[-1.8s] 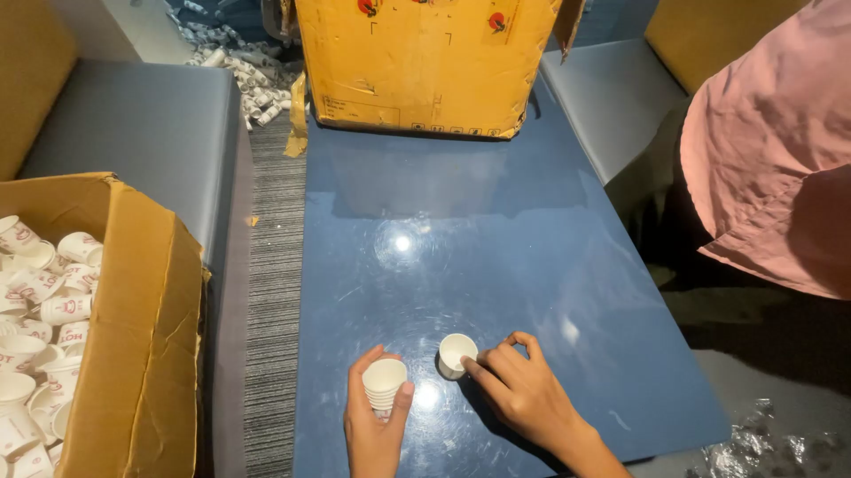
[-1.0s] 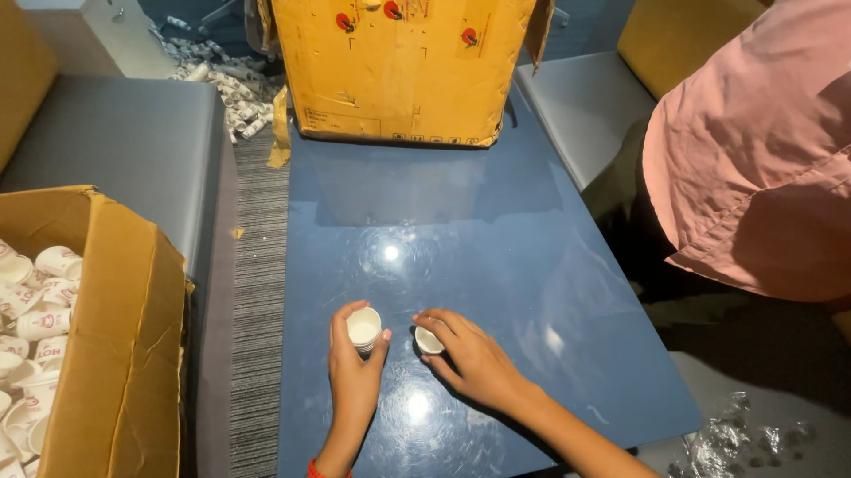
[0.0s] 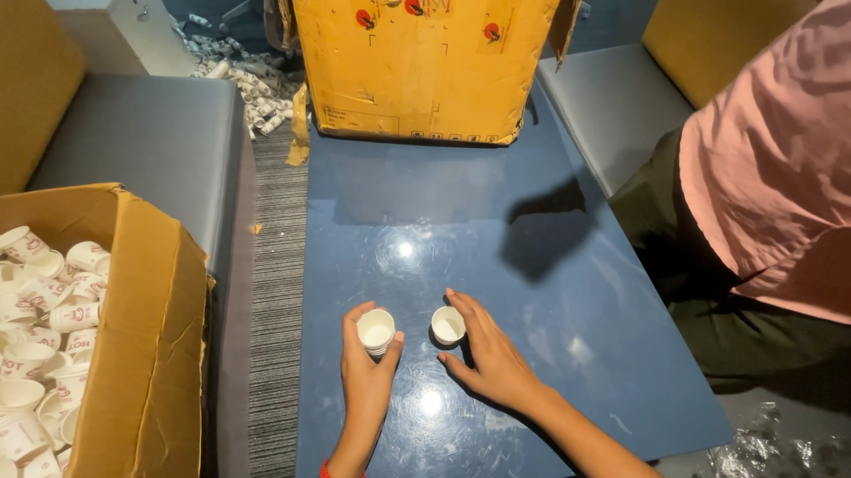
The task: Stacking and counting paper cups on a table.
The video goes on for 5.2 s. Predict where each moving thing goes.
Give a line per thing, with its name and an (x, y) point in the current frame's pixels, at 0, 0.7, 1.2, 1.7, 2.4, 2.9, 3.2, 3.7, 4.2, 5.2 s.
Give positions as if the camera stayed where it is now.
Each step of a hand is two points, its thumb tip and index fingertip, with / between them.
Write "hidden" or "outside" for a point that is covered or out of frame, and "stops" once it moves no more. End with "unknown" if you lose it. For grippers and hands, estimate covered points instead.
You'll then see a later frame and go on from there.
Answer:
short stack of white paper cups: (376, 331) (377, 331) (376, 332) (375, 334) (421, 395) (420, 410) (425, 420) (427, 416) (418, 406) (425, 409)
white paper cup: hidden hidden hidden hidden hidden (429, 385) (430, 401) (430, 395) (457, 313) hidden
left hand: (400, 335)/(372, 306) (401, 335)/(375, 307) (400, 336)/(374, 309) (400, 337)/(371, 310) (441, 400)/(415, 367) (449, 407)/(420, 370) (453, 416)/(432, 391) (449, 413)/(427, 391) (448, 405)/(420, 396) (442, 413)/(422, 389)
right hand: (441, 357)/(450, 292) (442, 357)/(451, 292) (440, 359)/(450, 291) (442, 361)/(450, 289) (438, 410)/(434, 392) (453, 394)/(454, 384) (444, 419)/(445, 410) (444, 419)/(446, 408) (476, 331)/(464, 321) (440, 433)/(433, 418)

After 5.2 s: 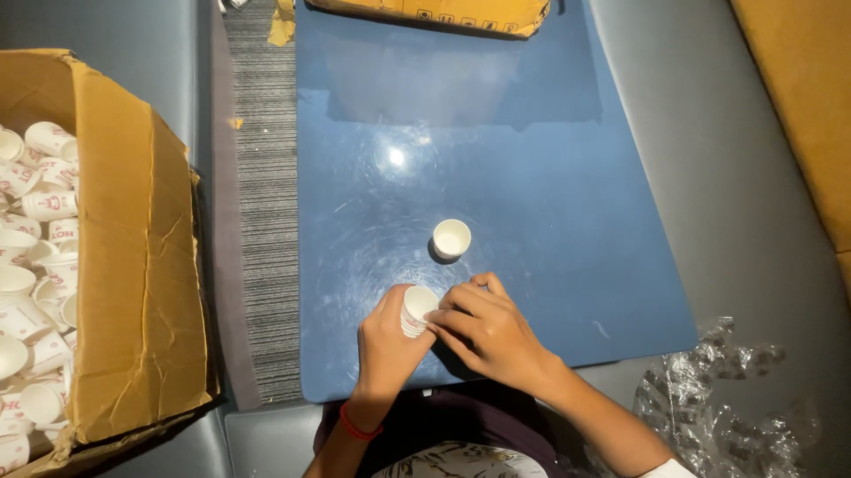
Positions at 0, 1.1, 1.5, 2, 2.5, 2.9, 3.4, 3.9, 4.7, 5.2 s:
white paper cup: hidden hidden hidden hidden hidden (461, 258) (460, 225) hidden hidden hidden
white paper cup: hidden hidden hidden hidden hidden hidden hidden hidden (492, 215) (476, 204)
right hand: (434, 334)/(428, 320) (435, 342)/(431, 332) (439, 339)/(436, 331) (489, 240)/(482, 226) (437, 346)/(432, 332) (484, 278)/(488, 270) (488, 239)/(479, 228) (432, 341)/(431, 332) (516, 229)/(520, 225) (495, 222)/(494, 212)

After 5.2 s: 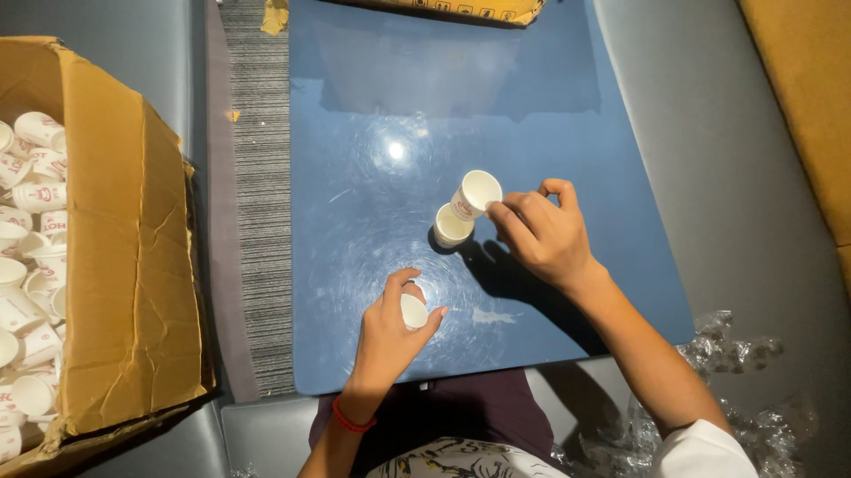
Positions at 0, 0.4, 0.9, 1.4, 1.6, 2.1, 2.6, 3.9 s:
growing stack of white paper cups: (452, 227) (452, 227) (452, 227) (452, 227) (452, 227) (452, 227) (447, 229) (435, 247)
white paper cup: (476, 195) (458, 213) hidden hidden hidden hidden hidden hidden
white paper cup: hidden hidden hidden (437, 247) (458, 207) (451, 220) hidden hidden
left hand: (443, 310)/(415, 273) (444, 311)/(416, 273) (433, 319)/(418, 274) (424, 306)/(396, 260) (426, 304)/(399, 259) (427, 303)/(402, 259) (427, 305)/(404, 259) (8, 192)/outside
right hand: (494, 213)/(494, 203) (481, 229)/(472, 219) (426, 337)/(422, 323) (458, 276)/(451, 257) (482, 232)/(470, 216) (471, 243)/(462, 232) (436, 256)/(430, 204) (514, 269)/(524, 238)

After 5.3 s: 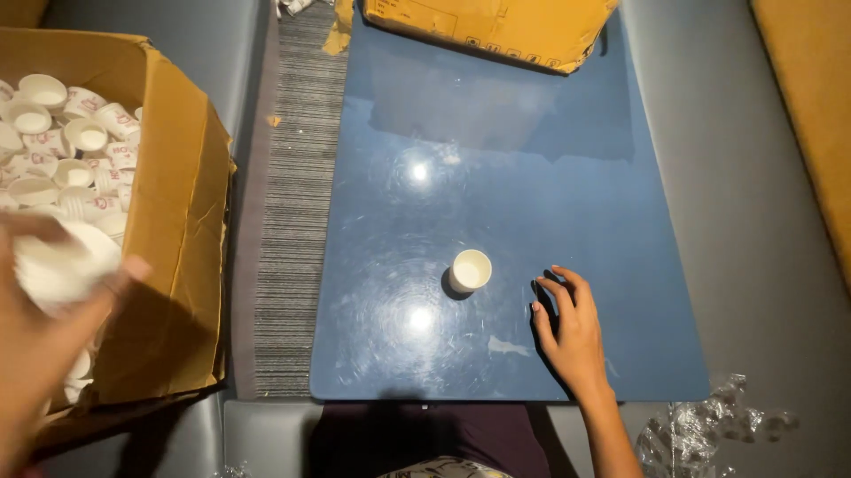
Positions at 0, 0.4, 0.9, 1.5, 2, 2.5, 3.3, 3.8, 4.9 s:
short stack of white paper cups: hidden (403, 337) (460, 358) (446, 351) (450, 352) (450, 355) (446, 353) (446, 356) (442, 349)
right hand: (538, 304)/(545, 280) (597, 305)/(588, 287) (465, 375)/(465, 364) (519, 289)/(505, 276) (466, 367)/(464, 353) (528, 305)/(529, 297) (464, 361)/(458, 348) (468, 356)/(470, 345) (453, 370)/(454, 359)

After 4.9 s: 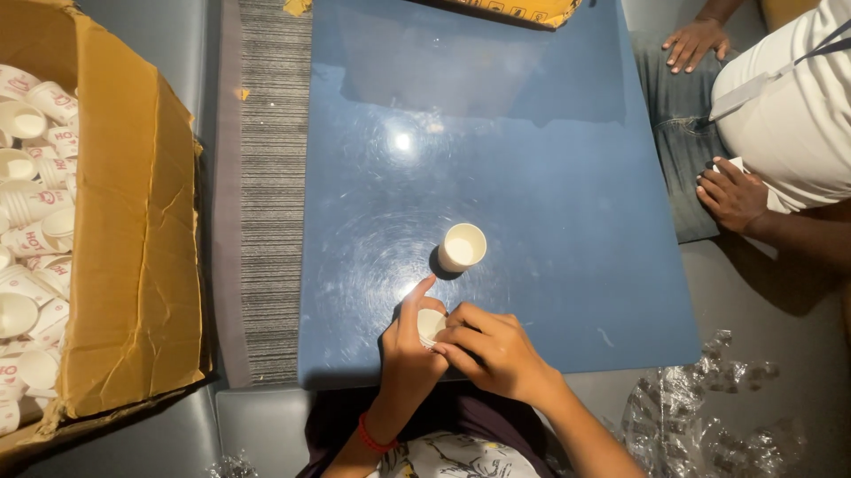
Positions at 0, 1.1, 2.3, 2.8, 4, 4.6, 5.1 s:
left hand: (445, 325)/(429, 279) (462, 325)/(426, 281) (438, 320)/(418, 287) (153, 367)/(125, 355) outside (459, 348)/(446, 320) (458, 351)/(455, 310)
right hand: (441, 349)/(442, 338) (478, 271)/(478, 254) (510, 259)/(504, 250) (509, 271)/(507, 261) (505, 266)/(503, 261) (451, 355)/(451, 345) (447, 367)/(449, 359)

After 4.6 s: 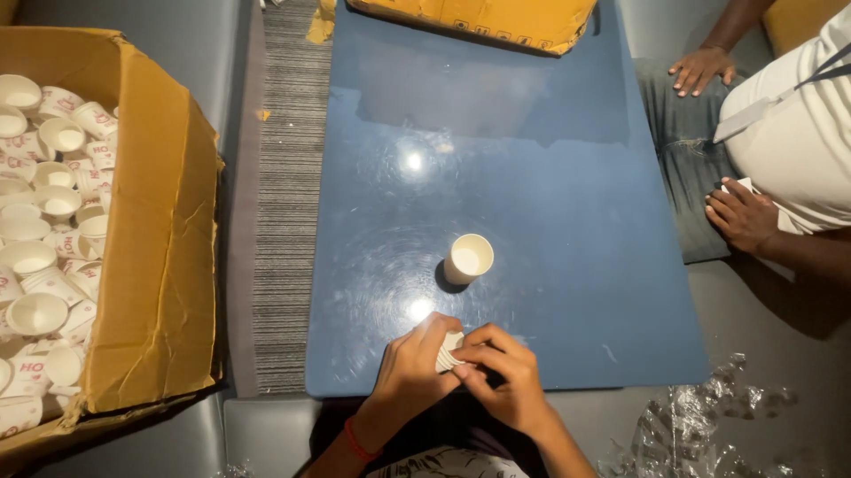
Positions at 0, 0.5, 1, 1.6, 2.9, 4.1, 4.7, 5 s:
growing stack of white paper cups: (467, 259) (467, 259) (467, 259) (467, 259) (467, 259) (461, 276) stops
short stack of white paper cups: (449, 352) (450, 359) (443, 352) (442, 353) (435, 353) (411, 341) (419, 343) (425, 351)
white paper cup: hidden hidden (508, 266) (478, 262) (494, 263) hidden hidden hidden
left hand: (466, 358)/(453, 330) (464, 362)/(461, 321) (472, 364)/(457, 313) (471, 363)/(456, 312) (469, 362)/(449, 310) (442, 338)/(423, 311) (444, 344)/(421, 315) (445, 346)/(428, 316)
right hand: (458, 366)/(458, 355) (454, 376)/(455, 369) (520, 289)/(519, 277) (481, 297)/(486, 268) (512, 285)/(513, 274) (454, 304)/(472, 229) (460, 343)/(461, 322) (434, 378)/(432, 363)

